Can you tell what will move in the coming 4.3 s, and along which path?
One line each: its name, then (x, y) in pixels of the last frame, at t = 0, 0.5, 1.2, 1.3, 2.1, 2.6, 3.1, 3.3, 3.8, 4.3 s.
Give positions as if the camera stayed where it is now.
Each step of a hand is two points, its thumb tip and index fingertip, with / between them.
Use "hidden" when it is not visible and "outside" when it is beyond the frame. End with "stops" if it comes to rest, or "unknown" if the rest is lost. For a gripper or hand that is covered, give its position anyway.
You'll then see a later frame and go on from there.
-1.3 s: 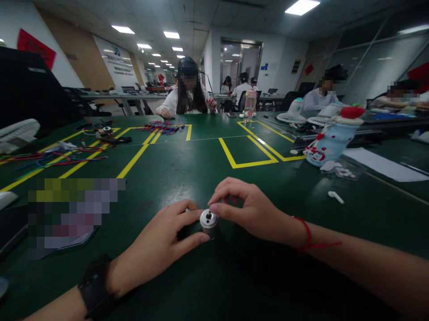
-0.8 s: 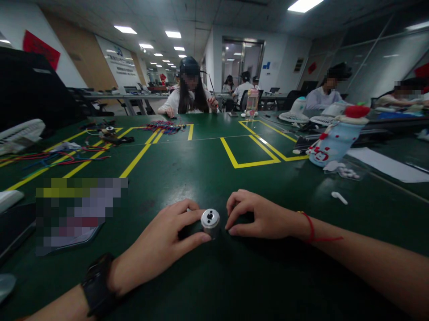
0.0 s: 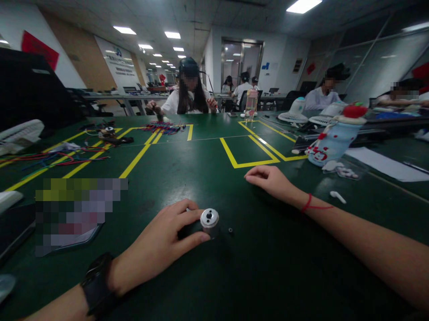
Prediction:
small metal gear: (230, 231) (212, 206) (210, 215) (210, 215) (193, 212) (225, 219) (228, 225) stops
left hand: (208, 235)/(211, 226) (208, 231)/(211, 222) (210, 234)/(212, 227) (209, 234)/(212, 227) (193, 237)/(197, 227) (209, 222)/(212, 215) (210, 226)/(212, 220) (213, 227)/(216, 220) (209, 227)/(212, 221) (201, 237)/(205, 227)
right hand: (247, 179)/(246, 180) (217, 208)/(214, 203) (254, 161)/(251, 170) (252, 164)/(250, 171) (192, 214)/(190, 211) (228, 221)/(225, 220) (244, 174)/(242, 175) (261, 159)/(259, 162) (242, 221)/(231, 208) (226, 235)/(223, 227)

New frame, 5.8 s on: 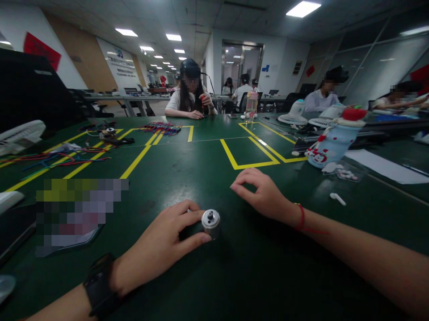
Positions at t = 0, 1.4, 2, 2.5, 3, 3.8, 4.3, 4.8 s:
small metal gear: (210, 216) (210, 216) (210, 216) (213, 210) (208, 216) (208, 216) (211, 215) (222, 229)
left hand: (209, 235)/(212, 228) (211, 236)/(214, 228) (212, 237)/(215, 229) (214, 231)/(216, 222) (215, 232)/(217, 224) (195, 240)/(199, 230) (192, 249)/(196, 237) (189, 237)/(193, 227)
right hand: (235, 187)/(234, 190) (254, 170)/(253, 173) (246, 211)/(240, 201) (218, 213)/(216, 208) (223, 210)/(219, 203) (225, 187)/(227, 191) (204, 226)/(205, 221) (211, 226)/(205, 215)

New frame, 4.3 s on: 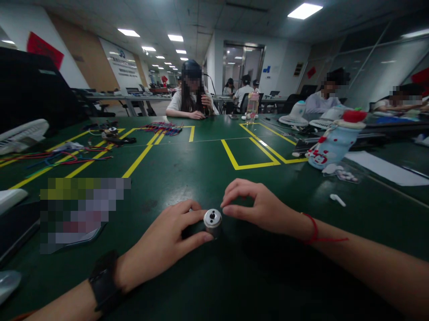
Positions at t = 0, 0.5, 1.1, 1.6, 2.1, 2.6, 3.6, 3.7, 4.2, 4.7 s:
small metal gear: (222, 209) (231, 222) (231, 222) (221, 200) (222, 207) (222, 207) (240, 217) (240, 216) (235, 217) (235, 217)
left hand: (211, 234)/(214, 225) (207, 225)/(209, 217) (223, 221)/(226, 214) (212, 221)/(214, 215) (219, 225)/(220, 218) (220, 226)/(222, 219) (224, 218)/(226, 212) (224, 219)/(227, 212) (215, 222)/(220, 215) (217, 219)/(220, 212)
right hand: (225, 213)/(224, 210) (227, 216)/(220, 207) (257, 171)/(255, 173) (223, 201)/(221, 197) (250, 164)/(249, 170) (258, 162)/(255, 171) (245, 220)/(241, 217) (245, 220)/(240, 218) (259, 163)/(257, 167) (243, 214)/(236, 204)

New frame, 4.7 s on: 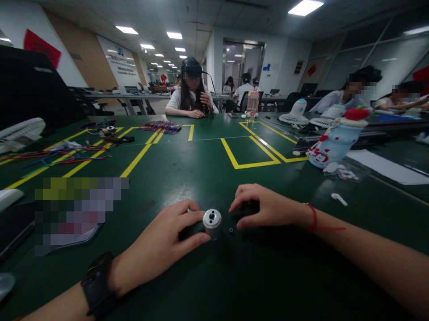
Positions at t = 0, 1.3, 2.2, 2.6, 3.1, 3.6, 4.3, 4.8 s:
small metal gear: (231, 230) (231, 230) (259, 214) (276, 213) (280, 184) (280, 184) (262, 195) (228, 154)
left hand: (208, 234)/(212, 226) (218, 239)/(222, 232) (235, 229)/(234, 216) (249, 221)/(251, 206) (221, 207)/(228, 187) (227, 192)/(227, 180) (209, 207)/(218, 188) (219, 214)/(225, 194)
right hand: (240, 229)/(232, 215) (270, 159)/(265, 166) (276, 218)/(265, 210) (305, 219)/(286, 208) (315, 182)/(280, 170) (302, 96)/(293, 112) (287, 200)/(270, 187) unknown

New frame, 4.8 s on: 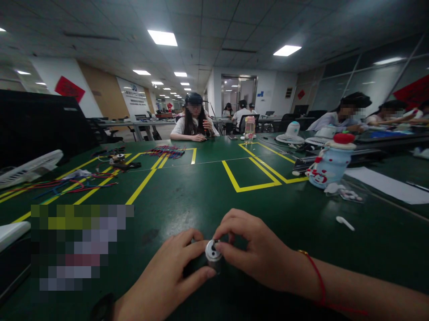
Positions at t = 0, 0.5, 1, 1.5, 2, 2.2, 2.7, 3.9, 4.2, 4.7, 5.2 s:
small metal gear: (214, 243) (218, 247) (218, 247) (218, 247) (238, 258) (235, 258) (234, 270) (217, 248) (222, 252) (222, 252) (215, 246)
left hand: (211, 271)/(215, 258) (219, 272)/(221, 261) (215, 269)/(217, 260) (214, 271)/(218, 259) (220, 269)/(224, 257) (216, 267)/(220, 255) (210, 280)/(213, 268) (219, 275)/(221, 265) (224, 279)/(228, 259) (216, 280)/(218, 269) (209, 279)/(212, 267)
right hand: (219, 250)/(214, 246) (237, 237)/(230, 228) (259, 208)/(264, 211) (221, 251)/(216, 240) (246, 265)/(241, 259) (240, 266)/(235, 260) (257, 194)/(256, 198) (222, 252)/(215, 249) (236, 256)/(218, 256) (267, 203)/(265, 207) (217, 258)/(213, 245)

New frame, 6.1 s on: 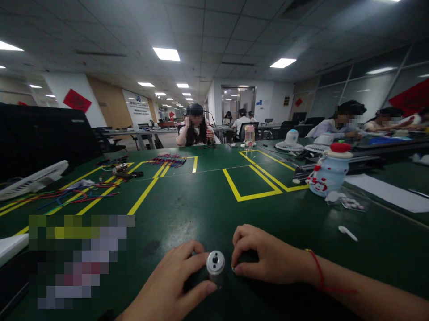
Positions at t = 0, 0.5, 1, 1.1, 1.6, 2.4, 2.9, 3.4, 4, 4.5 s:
small metal gear: (233, 268) (232, 270) (232, 270) (232, 270) (232, 270) (232, 270) (232, 270) (212, 270) (235, 277) (232, 278)
left hand: (212, 285)/(216, 274) (216, 285)/(219, 274) (216, 281)/(219, 272) (215, 282)/(217, 273) (212, 284)/(214, 276) (219, 288)/(222, 278) (219, 288)/(220, 283) (212, 289)/(214, 280) (222, 284)/(224, 275) (216, 287)/(217, 280)
right hand: (238, 275)/(234, 269) (248, 224)/(248, 227) (239, 257)/(237, 255) (238, 257)/(236, 255) (231, 273)/(228, 262) (227, 279)/(217, 271) (237, 243)/(238, 246) (213, 278)/(210, 271) (239, 284)/(236, 277) (243, 230)/(243, 233)

